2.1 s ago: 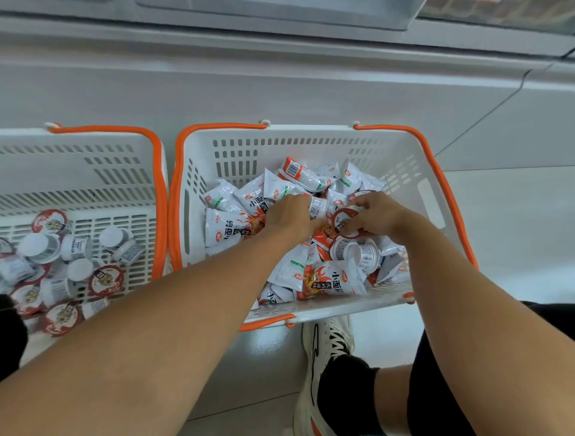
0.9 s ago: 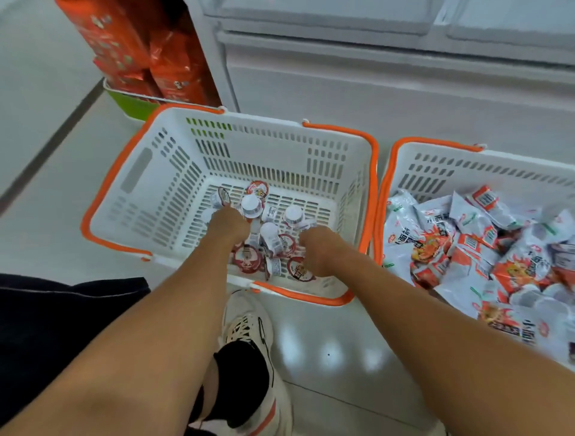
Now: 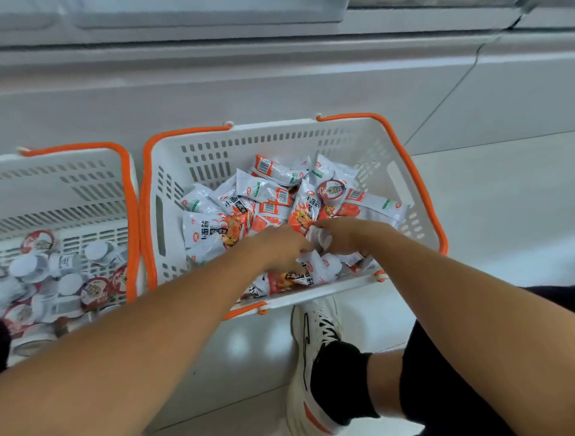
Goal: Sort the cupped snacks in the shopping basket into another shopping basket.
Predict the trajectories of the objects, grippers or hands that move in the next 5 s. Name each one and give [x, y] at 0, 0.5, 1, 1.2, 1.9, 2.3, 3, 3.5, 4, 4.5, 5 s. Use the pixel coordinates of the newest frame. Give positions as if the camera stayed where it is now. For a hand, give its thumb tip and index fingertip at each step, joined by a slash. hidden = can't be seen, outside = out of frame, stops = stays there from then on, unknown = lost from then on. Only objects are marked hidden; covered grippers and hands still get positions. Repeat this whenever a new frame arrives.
white snack cup with red lid: hidden hidden hidden hidden hidden hidden hidden [305, 209] [313, 211] [227, 192] [68, 156]
bunch of red-lidded snack cups: [318, 238] [282, 222] [336, 225] [335, 226] [332, 228] [323, 237] [322, 201] [331, 221] [353, 229] [349, 228] [157, 194]
left hand: [303, 271]/[302, 260] [278, 237]/[267, 214] [288, 243]/[281, 225] [283, 240]/[284, 223] [290, 267]/[289, 268] [278, 266]/[272, 251] [283, 232]/[271, 231] [298, 224]/[311, 186] [300, 207]/[317, 190] [288, 224]/[289, 207] [94, 174]/[62, 166]
right hand: [325, 249]/[314, 224] [284, 214]/[287, 209] [304, 254]/[321, 246] [324, 245]/[325, 245] [332, 242]/[334, 218] [330, 251]/[318, 219] [324, 197]/[335, 181] [330, 220]/[323, 211] [349, 225]/[343, 216] [345, 225]/[340, 216] [147, 189]/[132, 178]

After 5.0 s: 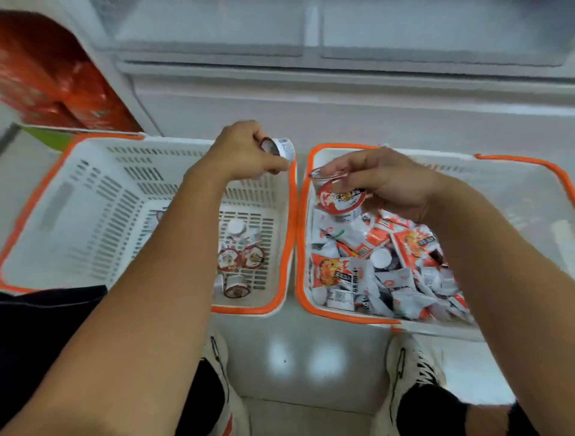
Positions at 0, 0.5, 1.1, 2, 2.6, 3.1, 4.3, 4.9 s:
left hand: [290, 168]/[267, 157] [187, 203]/[168, 194] [446, 305]/[447, 280] [440, 296]/[424, 261] [422, 274]/[426, 255] [435, 288]/[421, 267] [225, 184]/[203, 181] [441, 278]/[433, 248]
right hand: [335, 189]/[323, 177] [237, 215]/[232, 204] [455, 282]/[449, 268] [456, 295]/[439, 264] [461, 291]/[453, 253] [463, 264]/[465, 250] [285, 192]/[284, 194] [516, 272]/[530, 277]

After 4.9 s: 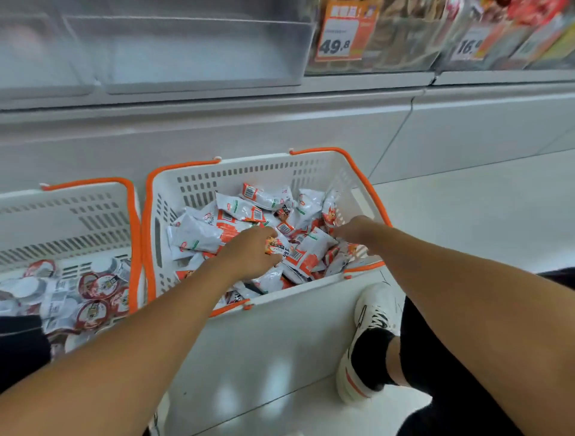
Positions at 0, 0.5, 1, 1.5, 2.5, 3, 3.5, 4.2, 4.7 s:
bunch of red-lidded snack cups: hidden hidden hidden hidden [321, 212] [325, 223] [319, 214] [319, 238] [325, 240]
left hand: [281, 255]/[275, 233] [259, 197]/[264, 203] [296, 250]/[281, 220] [250, 201]/[248, 208] [266, 192]/[265, 181] [322, 279]/[307, 264] [275, 240]/[279, 223] [290, 252]/[292, 231] [322, 265]/[296, 253]
right hand: [330, 232]/[345, 233] [275, 227]/[285, 238] [326, 228]/[333, 232] [260, 228]/[261, 230] [269, 229]/[257, 215] [329, 240]/[324, 215] [289, 244]/[276, 222] [334, 251]/[308, 216] [336, 252]/[320, 232]

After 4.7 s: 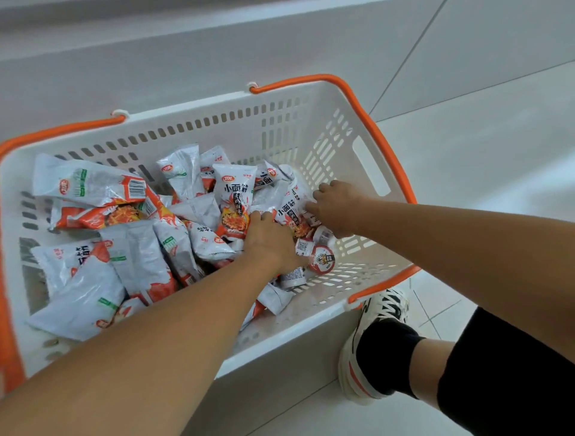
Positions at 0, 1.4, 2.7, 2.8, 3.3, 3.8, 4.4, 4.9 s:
bunch of red-lidded snack cups: [316, 216] [331, 232] outside outside hidden hidden hidden hidden
white snack cup with red lid: hidden hidden hidden hidden hidden [287, 283] [298, 275] [195, 191]
white snack cup with red lid: [322, 259] [322, 259] [322, 259] [322, 259] [322, 259] [314, 267] [329, 265] [251, 206]
left hand: [315, 256]/[279, 237] [280, 247]/[288, 227] outside outside outside [261, 300]/[267, 278] [233, 279]/[239, 267] [196, 193]/[193, 182]
right hand: [331, 231]/[309, 203] [340, 253]/[324, 220] outside outside [178, 140]/[180, 144] [313, 273]/[314, 267] [312, 276]/[307, 263] [215, 216]/[209, 212]

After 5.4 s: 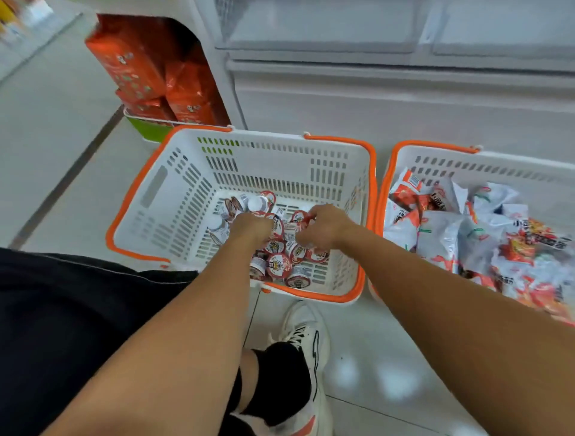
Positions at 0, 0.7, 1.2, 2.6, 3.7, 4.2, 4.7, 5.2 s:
bunch of red-lidded snack cups: hidden hidden [539, 242] [539, 242] [534, 241] [510, 238] [529, 251] outside
white snack cup with red lid: hidden hidden hidden hidden hidden hidden [495, 259] [554, 195]
left hand: [271, 226]/[259, 228] [514, 234]/[511, 210] [504, 264]/[505, 236] [513, 278]/[510, 264] [514, 269]/[487, 249] [501, 260]/[487, 244] [497, 271]/[494, 251] [573, 213]/[559, 185]
right hand: [297, 243]/[304, 232] [554, 243]/outside [529, 306]/[518, 299] [565, 295]/[549, 297] [545, 242]/[551, 242] [496, 240]/[526, 249] [531, 260]/[539, 250] outside

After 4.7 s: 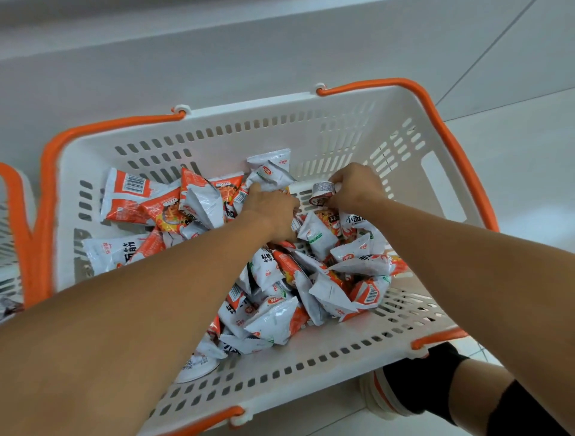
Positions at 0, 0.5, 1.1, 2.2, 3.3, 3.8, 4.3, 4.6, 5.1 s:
bunch of red-lidded snack cups: [324, 193] [359, 137] outside hidden hidden hidden hidden hidden hidden
white snack cup with red lid: [296, 221] [278, 153] outside hidden hidden hidden hidden hidden hidden
white snack cup with red lid: hidden hidden hidden [275, 288] [275, 288] [278, 282] [279, 286] [269, 284] [243, 285]
bunch of red-lidded snack cups: hidden hidden hidden hidden [293, 249] [290, 256] [290, 258] [294, 258] [282, 271]
left hand: [300, 235]/[294, 211] [300, 173]/[282, 134] outside [234, 295]/[224, 244] [254, 289]/[261, 227] [290, 295]/[277, 259] [283, 300]/[268, 265] [260, 305]/[244, 275] [255, 296]/[233, 283]
right hand: [326, 204]/[332, 188] [344, 136]/[341, 134] outside [367, 233]/[369, 227] [315, 307]/[310, 223] [289, 286]/[306, 278] [301, 283]/[287, 222] [295, 284]/[287, 258] [285, 294]/[267, 259]

